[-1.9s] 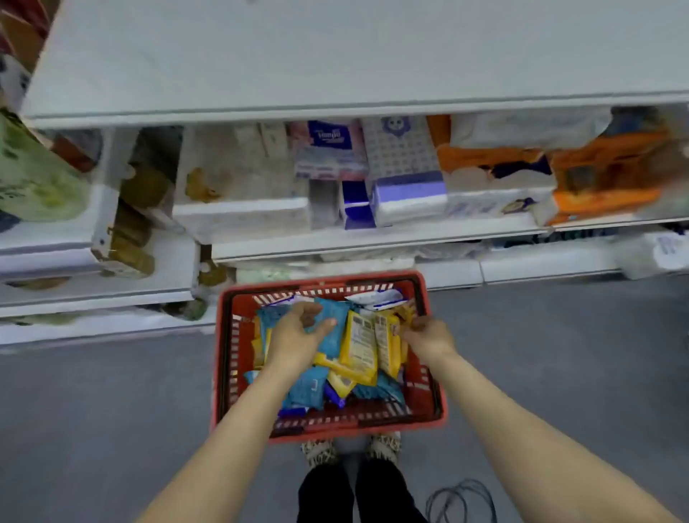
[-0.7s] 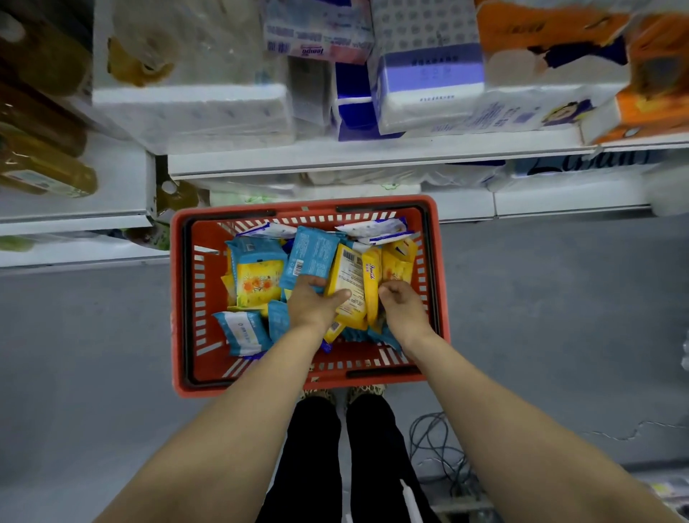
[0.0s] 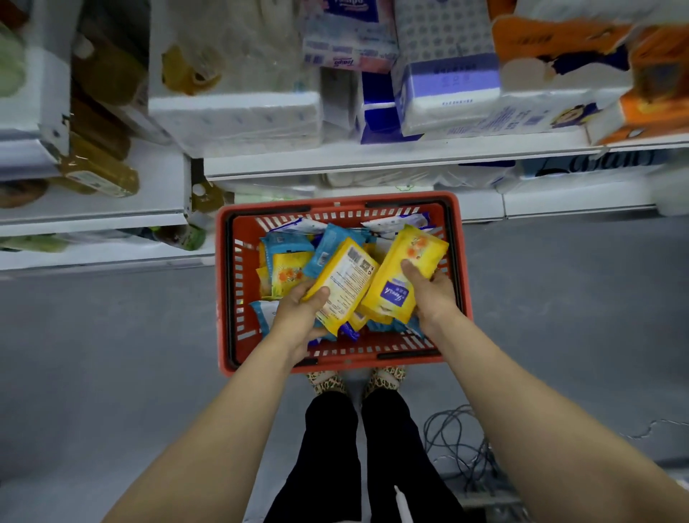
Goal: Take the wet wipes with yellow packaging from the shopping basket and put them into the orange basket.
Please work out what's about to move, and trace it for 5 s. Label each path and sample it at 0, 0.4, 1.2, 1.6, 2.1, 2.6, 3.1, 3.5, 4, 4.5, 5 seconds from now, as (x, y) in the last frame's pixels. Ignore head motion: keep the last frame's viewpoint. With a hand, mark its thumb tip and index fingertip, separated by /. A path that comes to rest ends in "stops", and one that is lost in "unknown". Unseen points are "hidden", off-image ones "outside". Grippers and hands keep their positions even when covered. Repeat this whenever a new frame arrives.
yellow wet wipes pack: (342, 285) (356, 250) outside outside outside outside outside outside outside outside outside
yellow wet wipes pack: (405, 273) (401, 271) outside outside outside outside outside outside outside outside outside
left hand: (327, 288)/(319, 278) (352, 272)/(346, 254) outside outside outside outside outside outside outside outside outside
right hand: (400, 264)/(407, 264) (391, 265)/(414, 251) outside outside unknown

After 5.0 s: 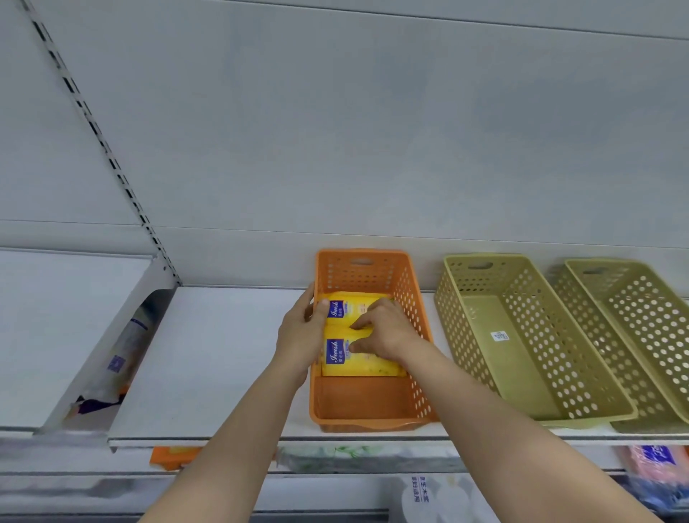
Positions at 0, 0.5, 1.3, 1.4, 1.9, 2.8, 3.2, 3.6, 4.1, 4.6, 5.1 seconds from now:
left hand: (325, 294)/(322, 281) (324, 295)/(319, 283) (323, 295)/(320, 281) (320, 294)/(311, 283) outside outside outside outside outside outside outside
right hand: (347, 347)/(352, 323) (347, 348)/(350, 309) (345, 342)/(349, 309) (345, 327)/(351, 303) (164, 298)/(167, 255) outside outside outside outside outside outside

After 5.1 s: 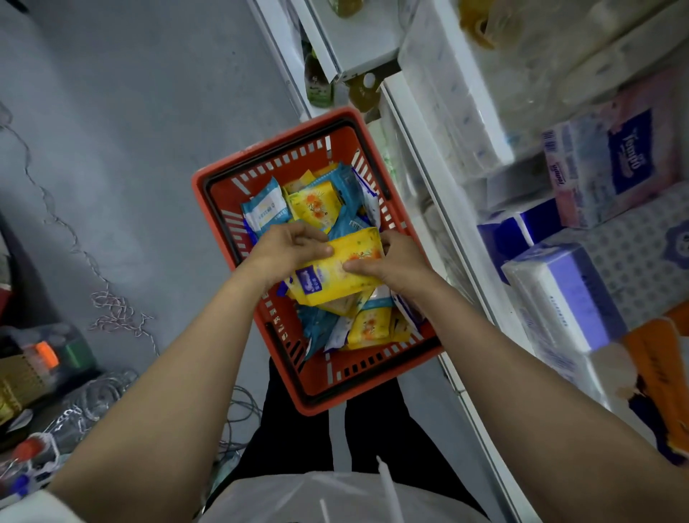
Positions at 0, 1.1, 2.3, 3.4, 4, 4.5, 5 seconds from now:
yellow wet wipes pack: (336, 266) (353, 220) outside outside outside stops
yellow wet wipes pack: (315, 206) (269, 219) outside outside outside outside outside
left hand: (332, 249)/(325, 239) (258, 194)/(245, 191) outside outside outside outside outside
right hand: (341, 263)/(359, 242) (374, 225)/(360, 211) outside outside outside outside outside

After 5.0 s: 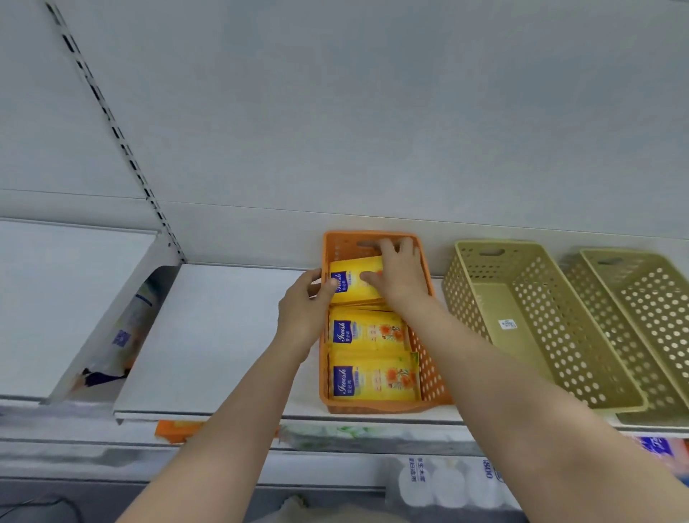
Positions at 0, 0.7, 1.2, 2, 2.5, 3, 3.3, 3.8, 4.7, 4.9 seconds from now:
yellow wet wipes pack: (360, 279) (358, 284) (374, 286) stops
left hand: (332, 273)/(324, 267) (337, 273)/(330, 266) (334, 280)/(331, 270) (321, 308)/(315, 299) outside outside outside outside outside outside
right hand: (362, 273)/(377, 245) (346, 288)/(361, 263) (358, 356)/(358, 345) (355, 358)/(357, 322) (106, 344)/(110, 295) outside outside outside outside outside

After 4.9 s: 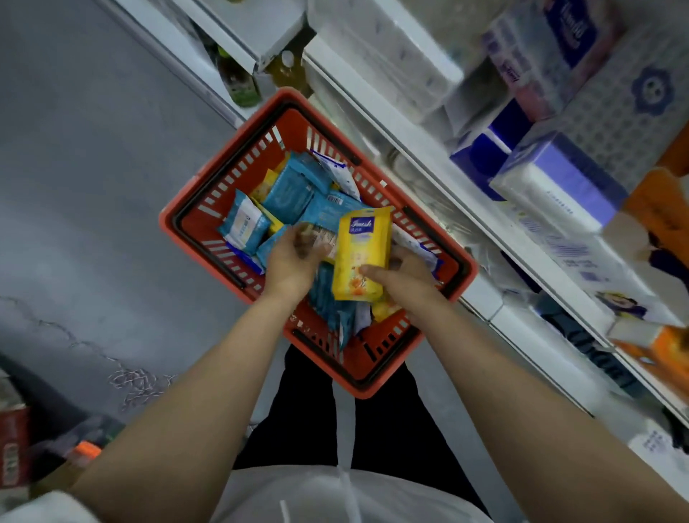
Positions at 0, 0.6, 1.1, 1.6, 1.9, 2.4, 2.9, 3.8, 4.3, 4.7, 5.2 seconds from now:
yellow wet wipes pack: (362, 253) (387, 249) (394, 246) (507, 336) outside outside outside outside stops
yellow wet wipes pack: (322, 242) (333, 258) (358, 264) (430, 320) (592, 428) outside outside outside outside outside outside
left hand: (329, 243)/(307, 226) (332, 243)/(321, 245) (381, 274)/(369, 281) (446, 341)/(415, 271) (665, 472)/(661, 384) outside outside outside outside outside outside
right hand: (359, 266)/(373, 257) (391, 260)/(398, 249) (386, 237)/(389, 231) (470, 369)/(486, 327) outside outside outside outside outside outside outside

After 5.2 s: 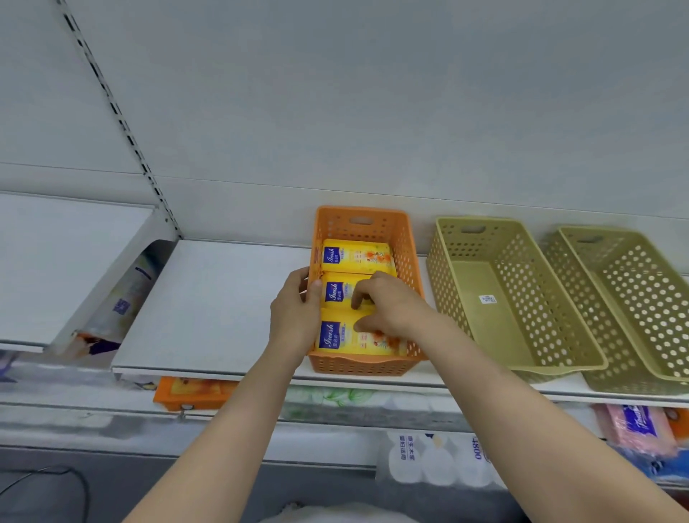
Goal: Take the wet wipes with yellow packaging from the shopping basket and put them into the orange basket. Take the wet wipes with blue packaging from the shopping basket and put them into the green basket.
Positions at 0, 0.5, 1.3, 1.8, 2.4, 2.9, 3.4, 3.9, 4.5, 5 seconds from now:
yellow wet wipes pack: (357, 334) (361, 335) (339, 341) stops
blue wet wipes pack: outside outside outside outside outside outside outside outside outside (19, 345)
blue wet wipes pack: outside outside outside outside outside outside outside outside outside (79, 356)
left hand: (317, 276)/(310, 267) (317, 276)/(314, 268) (40, 295)/(19, 252) outside outside outside outside outside outside outside
right hand: (353, 328)/(352, 305) (351, 327)/(347, 283) (159, 242)/(167, 202) outside outside outside outside outside outside (81, 351)/(118, 348)

